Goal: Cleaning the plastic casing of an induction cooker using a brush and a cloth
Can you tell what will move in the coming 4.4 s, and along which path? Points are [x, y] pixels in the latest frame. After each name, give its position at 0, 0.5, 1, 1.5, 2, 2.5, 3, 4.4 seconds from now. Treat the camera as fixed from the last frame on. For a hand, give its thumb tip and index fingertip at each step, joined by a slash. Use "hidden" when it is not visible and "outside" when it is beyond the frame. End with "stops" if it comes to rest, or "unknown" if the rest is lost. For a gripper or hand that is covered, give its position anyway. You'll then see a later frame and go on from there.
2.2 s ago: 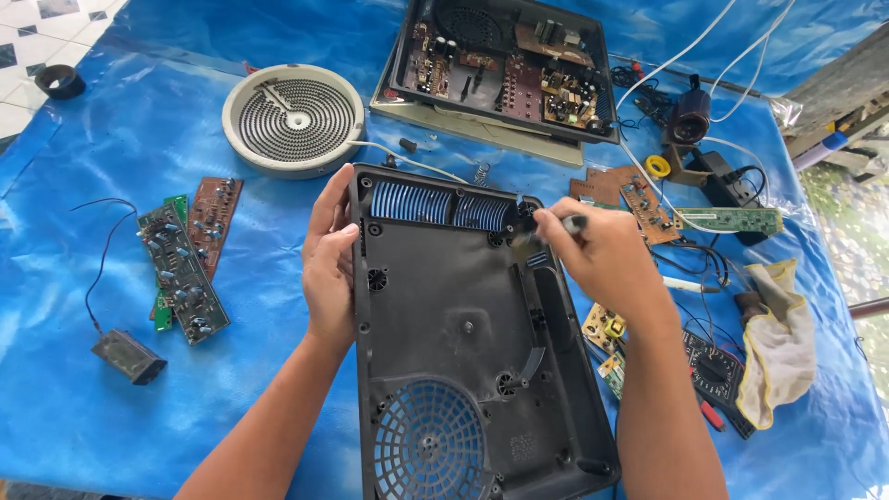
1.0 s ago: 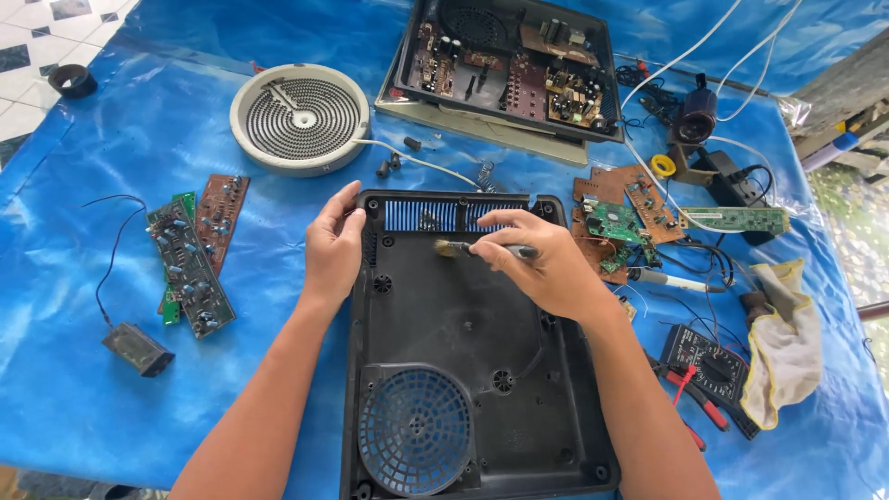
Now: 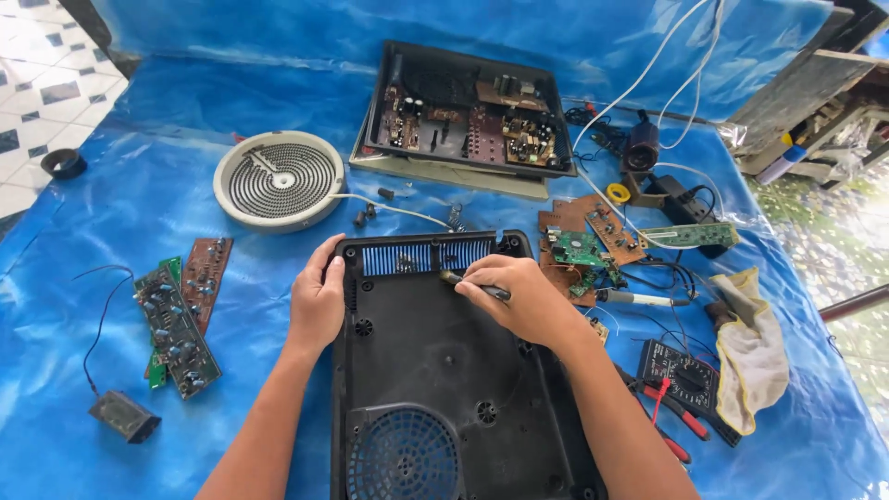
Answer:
black plastic cooker casing: [453, 378] [451, 372] [448, 345] [451, 357] [448, 352] [449, 351] [449, 349] [450, 367]
right hand: [461, 284]/[457, 289] [465, 287]/[459, 293] [461, 294]/[454, 295] [464, 294]/[456, 294] [463, 295]/[456, 295] [463, 295]/[456, 296] [475, 283]/[464, 280] [465, 264]/[460, 272]

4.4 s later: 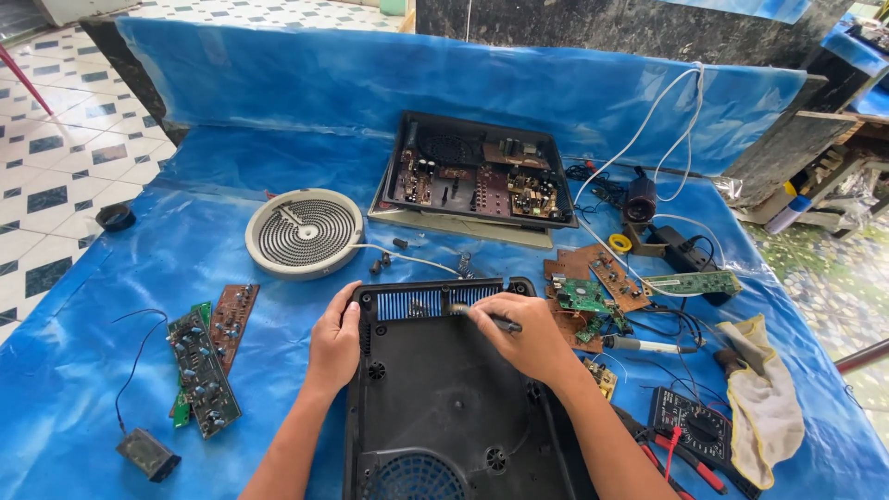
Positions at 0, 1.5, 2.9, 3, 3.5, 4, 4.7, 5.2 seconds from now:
small paintbrush: [485, 317] [491, 314] [505, 304] [507, 301] [514, 305] [518, 302] [514, 286] [505, 290]
right hand: [474, 309]/[469, 317] [478, 313]/[474, 311] [493, 292]/[491, 299] [497, 290]/[497, 294] [502, 295]/[501, 303] [506, 293]/[507, 302] [514, 277]/[514, 287] [505, 280]/[503, 291]

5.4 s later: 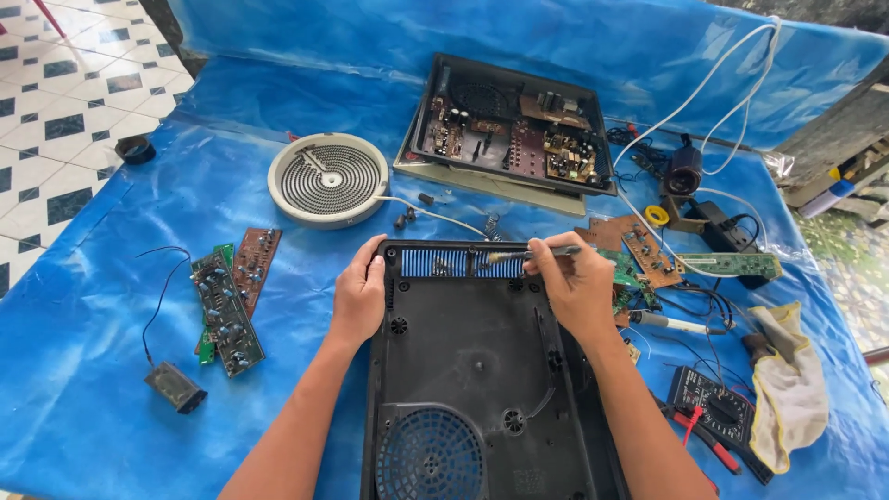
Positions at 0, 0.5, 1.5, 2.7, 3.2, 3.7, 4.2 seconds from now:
small paintbrush: [531, 253] [514, 247] [464, 237] [425, 243] [415, 251] [421, 257] [452, 251]
right hand: [536, 242]/[533, 254] [520, 233]/[515, 245] [463, 218]/[466, 237] [422, 228]/[426, 244] [405, 240]/[409, 254] [419, 243]/[428, 256] [452, 237]/[457, 254]

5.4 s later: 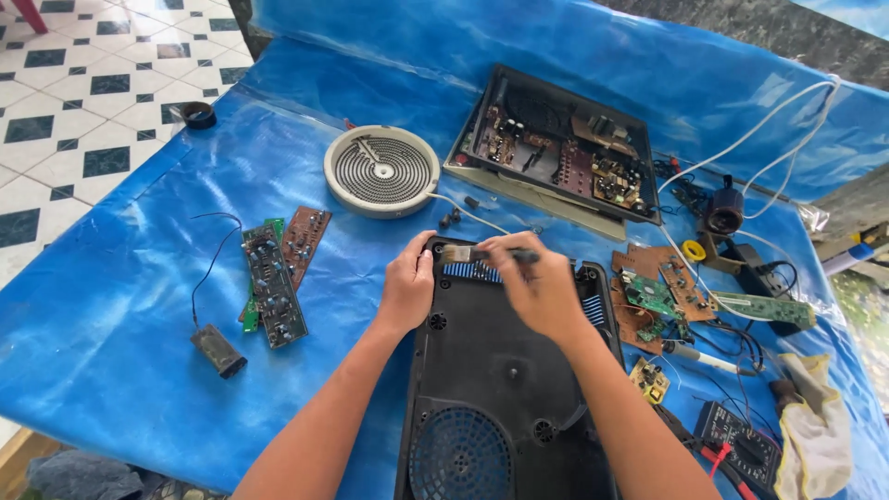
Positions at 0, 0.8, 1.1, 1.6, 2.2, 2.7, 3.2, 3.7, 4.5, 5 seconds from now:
small paintbrush: [488, 254] [510, 264] [565, 252] [599, 263] [591, 267] [576, 259] [574, 268] [570, 265] [562, 278] [563, 277]
right hand: [495, 248]/[488, 255] [519, 259]/[508, 268] [577, 240]/[562, 247] [600, 252]/[587, 260] [579, 255]/[569, 263] [582, 251]/[566, 256] [580, 260]/[568, 268] [574, 252]/[562, 260] [567, 280]/[556, 281] [561, 271]/[551, 281]

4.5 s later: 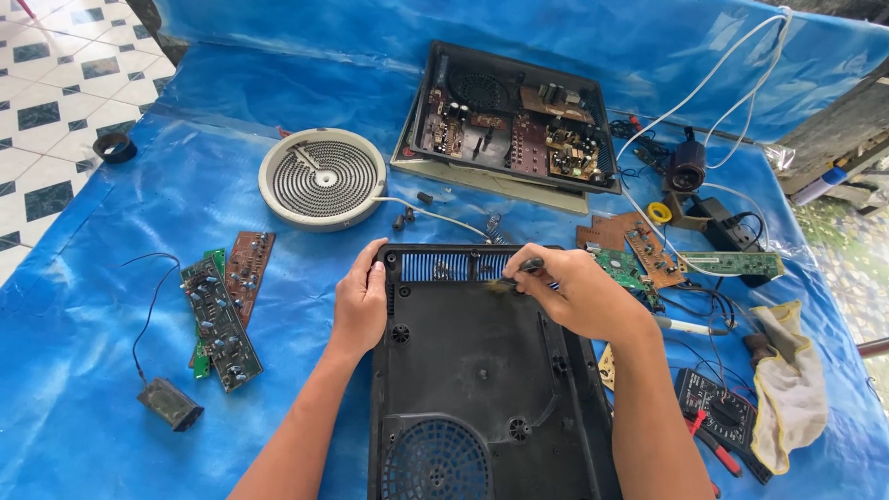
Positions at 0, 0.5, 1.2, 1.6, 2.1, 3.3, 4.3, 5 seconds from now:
small paintbrush: [515, 275] [516, 273] [521, 278] [517, 271] [511, 277] [550, 266] [556, 285] [559, 292]
right hand: [520, 277]/[510, 279] [513, 268]/[505, 278] [516, 264]/[515, 284] [515, 260]/[513, 278] [510, 269]/[504, 280] [538, 254]/[542, 281] [549, 253]/[546, 281] [544, 258]/[552, 290]

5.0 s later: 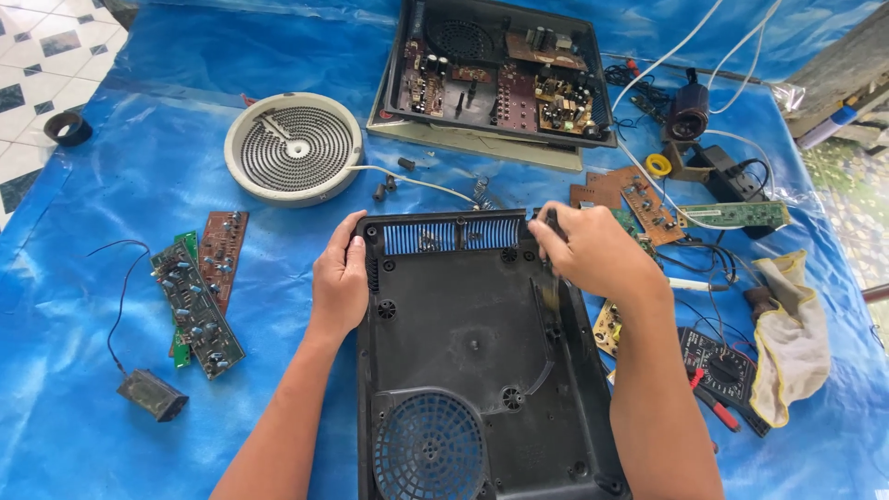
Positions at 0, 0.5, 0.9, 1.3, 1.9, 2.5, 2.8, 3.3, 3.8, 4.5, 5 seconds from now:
small paintbrush: [549, 258] [546, 262] [552, 245] [542, 246] [581, 234] [622, 270] [622, 270] [629, 270] [730, 262] [724, 297] [724, 297]
white cloth with yellow trim: [790, 335] [790, 335] [790, 335] [790, 335] [790, 335] [790, 335] [790, 335] [790, 335] [790, 335] [835, 338] [569, 292]
right hand: [532, 223]/[542, 256] [529, 234]/[539, 264] [540, 206]/[545, 239] [526, 217]/[534, 241] [577, 197]/[581, 216] [666, 205]/[673, 184] [703, 228]/[708, 213] [607, 281]/[624, 261] [699, 250]/[711, 256] [861, 330]/[868, 346] [560, 289]/[587, 283]

